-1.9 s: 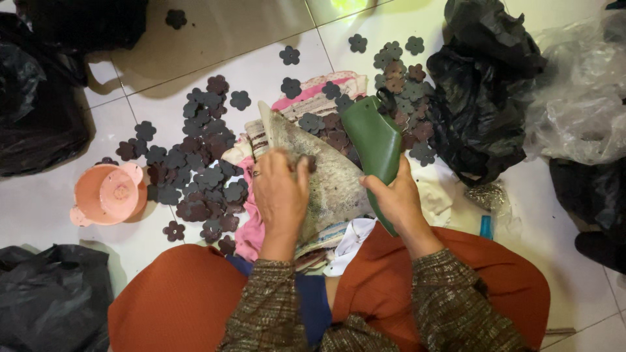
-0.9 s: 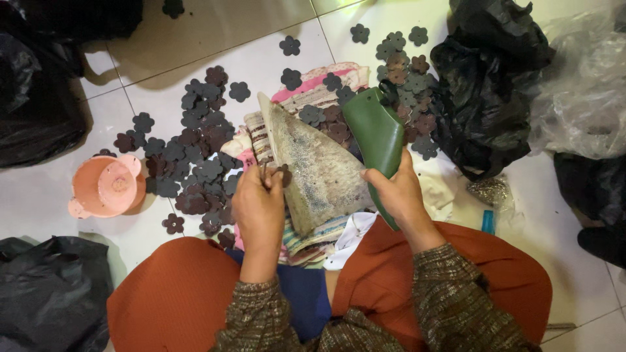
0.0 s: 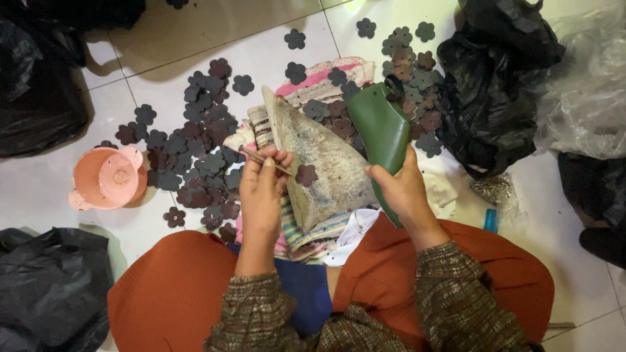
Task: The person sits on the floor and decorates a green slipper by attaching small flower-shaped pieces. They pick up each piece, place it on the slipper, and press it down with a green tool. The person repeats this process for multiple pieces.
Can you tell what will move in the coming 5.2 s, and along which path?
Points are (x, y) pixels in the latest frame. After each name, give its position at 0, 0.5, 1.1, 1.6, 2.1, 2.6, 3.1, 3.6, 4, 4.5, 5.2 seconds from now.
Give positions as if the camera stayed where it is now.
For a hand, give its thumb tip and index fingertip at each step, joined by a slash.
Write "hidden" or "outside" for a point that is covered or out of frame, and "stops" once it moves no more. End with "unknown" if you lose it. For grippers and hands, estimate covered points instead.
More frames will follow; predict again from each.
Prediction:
green plastic shoe last: (381, 134) (381, 135) (380, 133) (377, 136) (533, 289) (326, 197) (308, 192) (309, 180) (317, 168) (275, 169) (275, 169)
thin metal hole punch: (266, 161) (278, 170) (285, 169) (305, 168) (298, 178) (287, 184) (284, 186) (287, 187) (283, 178) (301, 195) (117, 227)
dark leather flower piece: (306, 175) (306, 175) (306, 175) (306, 175) (306, 175) (306, 175) (306, 175) (306, 175) (306, 175) (341, 179) hidden
left hand: (270, 160)/(277, 152) (293, 173)/(291, 165) (299, 172)/(296, 163) (310, 173)/(308, 163) (297, 185)/(294, 173) (288, 191)/(285, 181) (284, 193)/(283, 186) (284, 190)/(285, 180) (286, 185)/(285, 171) (316, 199)/(316, 186) (119, 221)/(119, 203)
right hand: (370, 167)/(390, 143) (369, 168)/(388, 143) (369, 168)/(391, 142) (363, 180)/(396, 142) (342, 267)/(370, 223) (319, 290)/(339, 208) (331, 272)/(357, 204) (315, 243)/(346, 177) (319, 208)/(354, 156) (338, 199)/(352, 166) (372, 152)/(398, 112)

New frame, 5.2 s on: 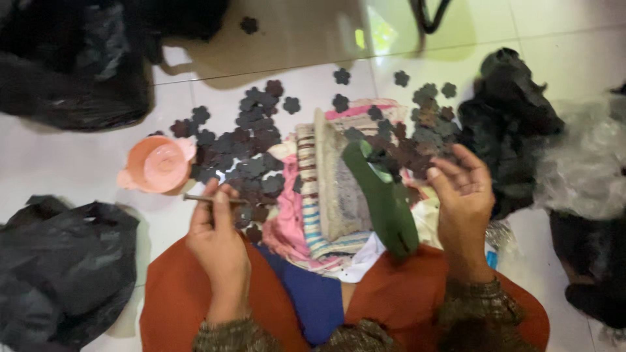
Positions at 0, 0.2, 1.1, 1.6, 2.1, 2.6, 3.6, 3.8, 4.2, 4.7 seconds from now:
green plastic shoe last: (381, 198) (381, 198) (381, 198) (381, 198) (381, 198) (381, 198) (364, 186) (377, 185) (392, 184) (387, 186)
thin metal hole punch: (214, 199) (161, 193) (143, 182) (203, 177) (281, 208) (263, 203) (294, 166) (309, 189) (321, 214) (329, 213)
dark leather flower piece: hidden hidden hidden hidden (321, 209) (335, 207) (332, 218) stops
dark leather flower piece: hidden hidden hidden hidden hidden (284, 205) (329, 170) stops
left hand: (220, 195)/(218, 180) (160, 187)/(156, 175) (138, 177)/(142, 168) (199, 172)/(206, 160) (295, 217)/(298, 215) (277, 209)/(272, 204) (302, 167)/(303, 160) (308, 189)/(310, 183) (329, 214)/(324, 207) (338, 213)/(337, 205)
right hand: (431, 173)/(453, 147) (340, 175)/(346, 155) (204, 148)/(200, 126) (253, 197)/(257, 165) (310, 224)/(313, 208) (332, 222)/(334, 217) (354, 224)/(395, 184) (369, 224)/(403, 186) (377, 223)/(417, 189) (375, 224)/(411, 188)

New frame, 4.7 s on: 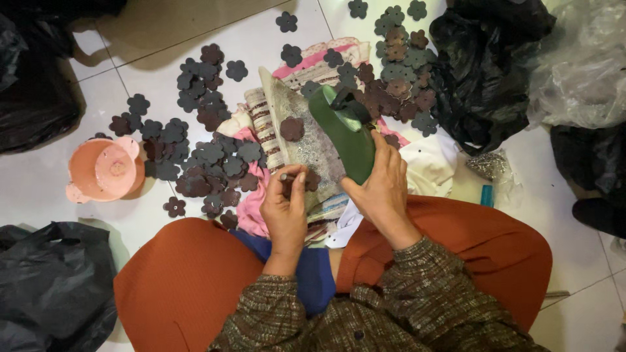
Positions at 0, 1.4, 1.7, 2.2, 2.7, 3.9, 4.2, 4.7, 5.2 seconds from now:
green plastic shoe last: (345, 135) (353, 141) (566, 227) (325, 213) (316, 220) (314, 218) (315, 165) (324, 190) (295, 220)
thin metal hole punch: (291, 179) (312, 185) (308, 183) hidden hidden hidden (303, 190) (270, 190) (288, 231)
dark leather flower piece: (311, 181) (311, 181) hidden hidden hidden hidden hidden (315, 179) (331, 205)
left hand: (302, 177)/(299, 168) (314, 186)/(315, 176) (308, 190)/(307, 180) (305, 198)/(302, 193) (305, 198)/(303, 191) (304, 192)/(303, 185) (306, 195)/(298, 176) (280, 192)/(281, 179) (302, 224)/(296, 221)
right hand: (347, 179)/(379, 130) (355, 186)/(389, 135) (417, 308)/(450, 211) (344, 273)/(357, 205) (339, 267)/(357, 200) (346, 252)/(367, 190) (330, 200)/(363, 147) (333, 209)/(372, 155) (341, 224)/(348, 194)

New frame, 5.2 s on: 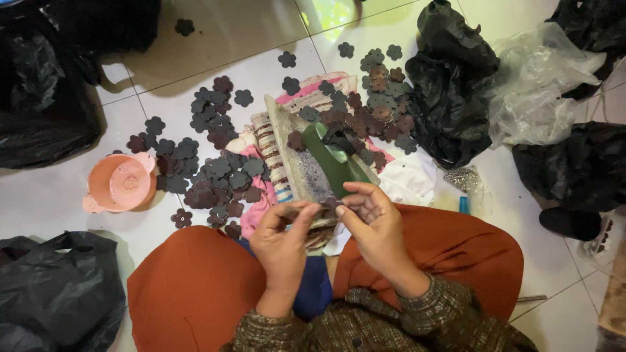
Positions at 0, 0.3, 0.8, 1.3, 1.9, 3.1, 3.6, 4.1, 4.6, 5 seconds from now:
green plastic shoe last: (333, 161) (333, 161) (333, 161) (333, 161) (333, 161) (335, 153) (437, 155) (305, 203) (319, 210) (465, 221)
thin metal hole punch: (298, 214) (252, 199) (249, 175) (250, 175) (268, 181) (309, 182) stops
dark leather flower piece: (296, 141) (296, 141) (296, 141) (289, 135) (302, 185) (314, 186) hidden hidden hidden hidden
left hand: (310, 208)/(306, 205) (247, 201)/(245, 188) (241, 174)/(242, 164) (243, 173)/(246, 165) (262, 179)/(264, 170) (311, 186)/(312, 177) (307, 187)/(310, 179) (302, 201)/(304, 192) (304, 196)/(306, 189) (302, 191)/(306, 180)
right hand: (341, 209)/(346, 186) (346, 207)/(350, 181) (298, 139)/(293, 124) (288, 138)/(292, 134) (312, 196)/(307, 184) (333, 208)/(362, 155) (381, 253)/(414, 179) (335, 250)/(354, 188) (351, 258)/(365, 200) (370, 268)/(400, 194)

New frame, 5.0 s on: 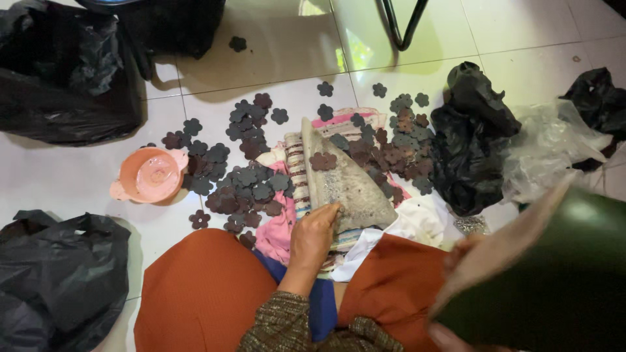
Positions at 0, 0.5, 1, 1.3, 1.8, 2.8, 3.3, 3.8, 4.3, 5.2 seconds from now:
green plastic shoe last: (543, 274) (371, 182) (381, 175) (381, 175) (381, 175) (381, 175) (381, 175) (375, 185) (376, 187) (501, 204)
thin metal hole punch: (337, 206) (338, 210) (343, 215) (335, 207) (326, 199) (288, 184) (314, 197) (321, 201) (328, 203) (343, 208)
dark leather flower piece: (329, 161) (329, 161) (329, 161) (329, 161) (329, 161) (332, 194) (334, 211) (340, 214) (340, 214) hidden
left hand: (331, 217)/(338, 207) (339, 213)/(340, 207) (353, 214)/(353, 205) (348, 212)/(347, 207) (331, 202)/(333, 187) (289, 184)/(288, 172) (314, 197)/(312, 185) (327, 206)/(327, 197) (333, 207)/(332, 197) (340, 216)/(342, 205)
right hand: (405, 304)/(447, 237) (361, 223)/(391, 182) (365, 216)/(375, 196) (368, 219)/(376, 202) (380, 214)/(387, 198) (317, 153)/(318, 151) (343, 220)/(345, 205) (383, 205)/(397, 186) (383, 207)/(397, 188) (403, 272)/(419, 236)

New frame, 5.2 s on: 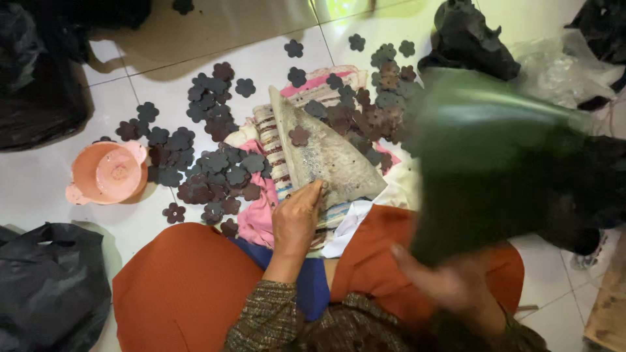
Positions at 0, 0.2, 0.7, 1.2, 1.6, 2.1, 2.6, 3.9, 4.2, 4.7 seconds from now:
green plastic shoe last: (494, 166) (360, 203) (441, 197) (387, 202) (342, 212) (347, 162) (337, 149) stops
thin metal hole punch: (321, 184) (321, 185) (322, 188) (322, 188) (318, 187) (314, 185) (319, 195) (259, 167) (259, 166) (279, 172)
dark leather flower piece: hidden hidden hidden hidden hidden (330, 190) (343, 194) hidden hidden hidden
dark leather flower piece: (299, 136) (299, 136) (299, 136) (299, 136) (299, 136) (299, 136) (299, 136) hidden (289, 134) (309, 185)
left hand: (318, 193)/(319, 181) (315, 199)/(317, 186) (317, 197)/(320, 185) (318, 197)/(318, 188) (320, 203)/(315, 198) (321, 191)/(321, 180) (332, 199)/(327, 195) (257, 165)/(258, 154) (254, 164)/(257, 153) (279, 171)/(280, 163)
right hand: (390, 248)/(405, 207) (379, 264)/(371, 230) (405, 282)/(428, 226) (393, 277)/(433, 213) (368, 267)/(378, 201) (351, 203)/(382, 161) (350, 203)/(356, 182) (292, 134)/(279, 110) (296, 125)/(283, 112) (314, 172)/(301, 170)

